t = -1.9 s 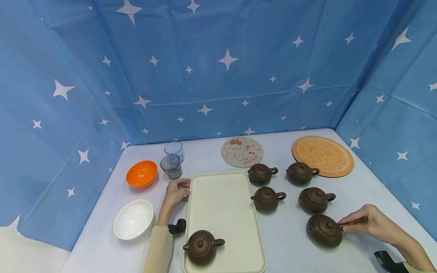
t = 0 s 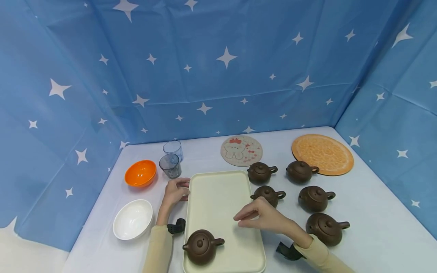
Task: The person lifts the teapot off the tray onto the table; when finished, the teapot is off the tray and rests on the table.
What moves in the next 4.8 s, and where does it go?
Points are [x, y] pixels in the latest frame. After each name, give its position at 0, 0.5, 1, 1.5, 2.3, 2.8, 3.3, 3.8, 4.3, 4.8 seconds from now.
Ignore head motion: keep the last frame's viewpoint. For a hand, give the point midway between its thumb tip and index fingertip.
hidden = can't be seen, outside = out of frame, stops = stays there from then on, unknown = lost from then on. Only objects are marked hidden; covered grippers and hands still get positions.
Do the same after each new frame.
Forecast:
brown clay teapot: [201, 246] [201, 246] [201, 246] [201, 247] [206, 242] [239, 229] [267, 227] [274, 230] [276, 234] [277, 235]
right hand: [239, 223] [222, 235] [218, 243] [218, 245] [222, 237] [256, 225] [284, 222] [292, 228] [294, 231] [296, 235]

